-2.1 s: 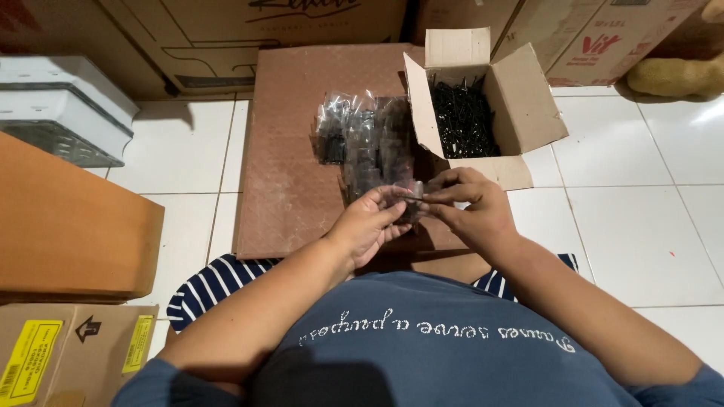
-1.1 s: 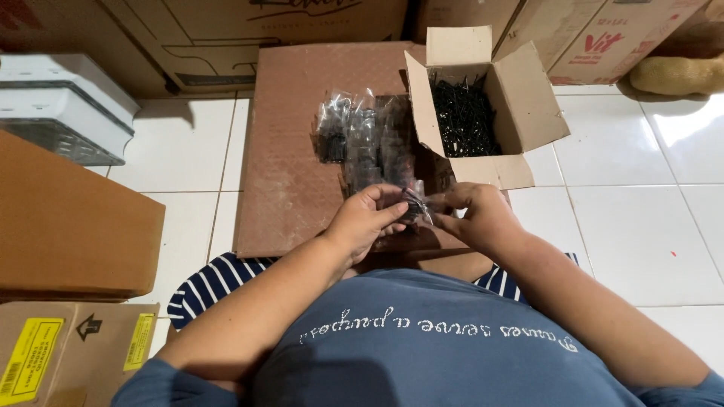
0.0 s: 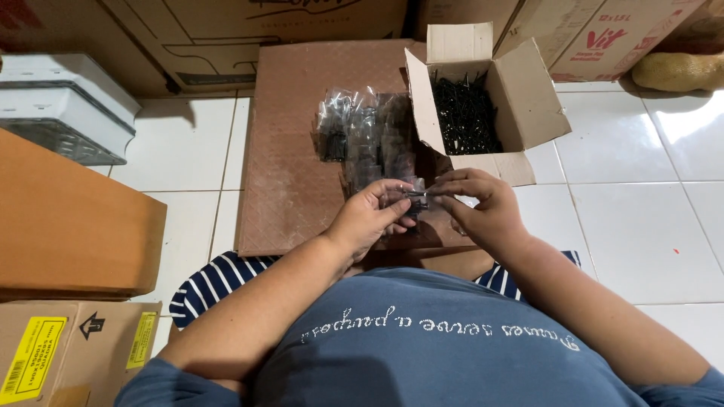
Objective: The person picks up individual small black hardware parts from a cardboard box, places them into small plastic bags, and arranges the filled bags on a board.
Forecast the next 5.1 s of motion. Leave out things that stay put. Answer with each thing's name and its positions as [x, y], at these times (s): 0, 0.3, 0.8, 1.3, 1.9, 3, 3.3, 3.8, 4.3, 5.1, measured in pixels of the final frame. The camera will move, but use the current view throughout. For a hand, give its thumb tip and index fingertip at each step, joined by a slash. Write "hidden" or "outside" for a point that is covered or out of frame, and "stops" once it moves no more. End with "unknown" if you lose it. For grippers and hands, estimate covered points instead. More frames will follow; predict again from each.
small clear plastic bag: [412, 202] [413, 204] [420, 207] [415, 209] [413, 202] [408, 181] [404, 184] stops
left hand: [409, 201]/[409, 186] [408, 198]/[407, 189] [407, 200]/[408, 190] [410, 203]/[409, 192] [414, 197]/[410, 190] [384, 179]/[387, 177] [375, 180]/[375, 176] stops
right hand: [435, 197]/[433, 188] [425, 210]/[422, 195] [425, 221]/[424, 208] [430, 218]/[426, 211] [430, 200]/[429, 197] [459, 158]/[457, 147] [471, 142]/[472, 141] [453, 156]/[460, 153] [468, 139]/[466, 139] [469, 149]/[469, 143]

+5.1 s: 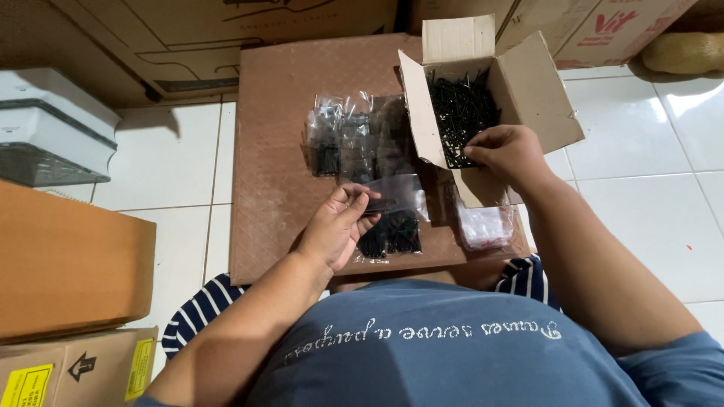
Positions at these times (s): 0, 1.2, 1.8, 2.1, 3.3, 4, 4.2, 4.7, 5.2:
small clear plastic bag: [394, 197] [400, 197] [401, 209] [401, 203] [401, 213] [395, 199] stops
thin black hardware pins: [464, 154] [456, 175] [409, 204] [449, 172] [403, 202] hidden hidden hidden hidden
left hand: [364, 194]/[363, 191] [373, 197]/[374, 194] [392, 208]/[387, 201] [383, 201]/[380, 194] [387, 203]/[385, 197] [376, 195]/[375, 191] stops
right hand: [469, 156]/[469, 148] [458, 184]/[475, 172] [417, 211]/[419, 203] [437, 193]/[444, 165] [414, 203]/[409, 195] [473, 146]/[477, 135] [460, 160]/[478, 143] [467, 162]/[472, 152] [472, 156]/[473, 148]

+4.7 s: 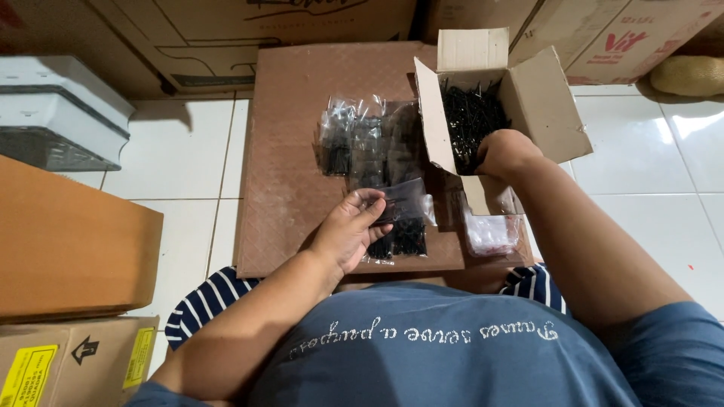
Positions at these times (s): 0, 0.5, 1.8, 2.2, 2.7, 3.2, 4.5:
small clear plastic bag: [403, 202] [402, 203] [415, 210] [418, 210] [418, 213] [417, 214] [405, 200]
left hand: [383, 201]/[380, 195] [381, 202]/[379, 196] [399, 207]/[398, 199] [399, 206]/[399, 199] [402, 208]/[403, 202] [402, 206]/[407, 201] [377, 194]/[382, 189]
right hand: [475, 172]/[480, 162] [481, 166]/[482, 158] [426, 211]/[428, 201] [440, 209]/[437, 198] [432, 204]/[437, 194] [431, 201]/[431, 189] [471, 169]/[485, 162]

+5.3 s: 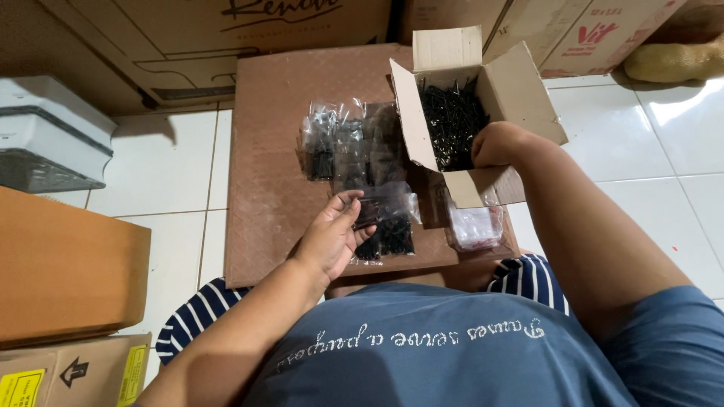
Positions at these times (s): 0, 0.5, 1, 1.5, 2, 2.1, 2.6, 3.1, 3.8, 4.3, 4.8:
small clear plastic bag: [386, 206] [385, 206] [385, 205] [384, 205] [396, 210] [399, 212] [408, 219] stops
thin black hardware pins: hidden hidden hidden hidden [439, 197] [431, 200] [416, 210] [413, 202] [416, 221] [413, 211] [415, 215]
left hand: [357, 201]/[360, 195] [358, 202]/[362, 195] [356, 203]/[359, 197] [358, 203]/[361, 196] [367, 205]/[373, 200] [373, 207]/[377, 201] [392, 213]/[397, 207] [389, 209]/[395, 201] [403, 222]/[403, 210] [396, 212]/[399, 204] [402, 220]/[406, 209]
right hand: [478, 164]/[470, 159] [472, 163]/[465, 164] [478, 164]/[476, 165] [473, 171]/[475, 164] [447, 203]/[446, 189] [447, 205]/[444, 192] [426, 206]/[442, 205] [422, 209]/[425, 196] [421, 233]/[419, 214] [426, 218]/[422, 210] [424, 215]/[428, 214]

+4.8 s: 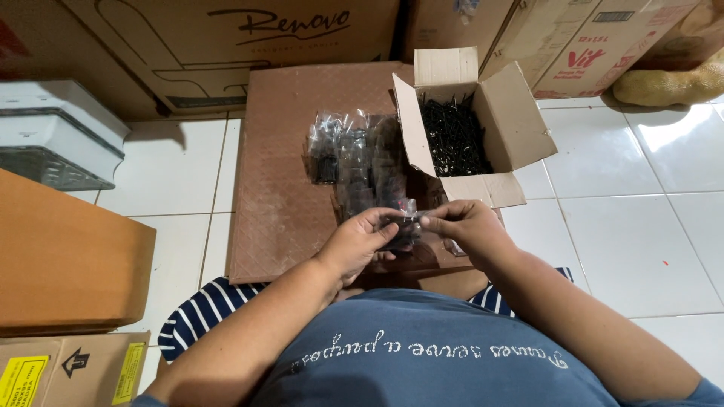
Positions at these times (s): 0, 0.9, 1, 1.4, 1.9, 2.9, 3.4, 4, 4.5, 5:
small clear plastic bag: [405, 227] [402, 218] [402, 217] [398, 213] [384, 208] stops
left hand: [399, 226]/[404, 216] [383, 208]/[397, 201] [383, 207]/[395, 199] [375, 215]/[380, 203] [355, 209]/[359, 197] stops
right hand: [420, 222]/[425, 222] [426, 219]/[424, 211] [426, 217]/[421, 208] [452, 187]/[455, 173] [441, 184]/[459, 166] [461, 176]/[463, 168] [463, 176]/[466, 166] [461, 159]/[462, 154] [457, 176]/[455, 171] [462, 180]/[454, 168]

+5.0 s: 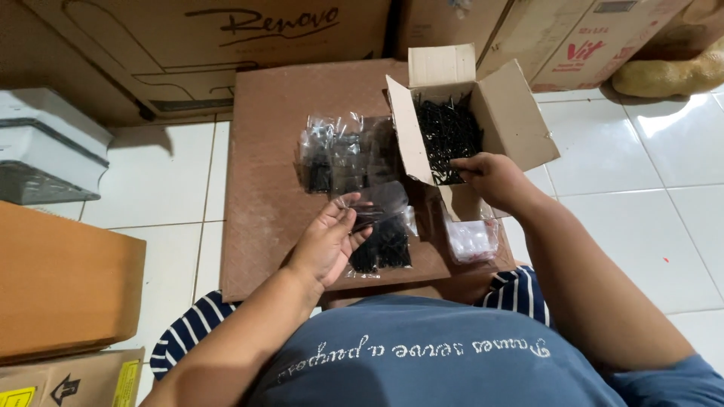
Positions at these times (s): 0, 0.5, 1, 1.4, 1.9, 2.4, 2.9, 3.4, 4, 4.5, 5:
small clear plastic bag: [380, 205] [391, 212] [398, 222] [396, 221] [393, 223] [397, 225] [398, 229] [398, 226] [400, 224] [397, 231] [403, 243]
thin black hardware pins: [456, 167] [419, 201] [405, 210] [399, 209] [401, 216] [400, 215] [401, 222] [396, 215] hidden hidden hidden
left hand: [353, 210]/[356, 196] [365, 212]/[369, 198] [386, 223]/[389, 209] [384, 221]/[388, 206] [380, 216]/[377, 208] [388, 218]/[379, 213] [394, 228]/[387, 219] [397, 234]/[395, 216] [388, 220]/[388, 214] [383, 215]/[390, 213] [401, 249]/[400, 219]
right hand: [462, 178]/[453, 165] [431, 206]/[426, 194] [412, 215]/[419, 203] [407, 209]/[414, 203] [413, 220]/[412, 208] [415, 219]/[416, 210] [416, 225]/[416, 219] [415, 207]/[409, 200] [421, 212]/[412, 210] [418, 214]/[409, 207] [412, 228]/[409, 218]

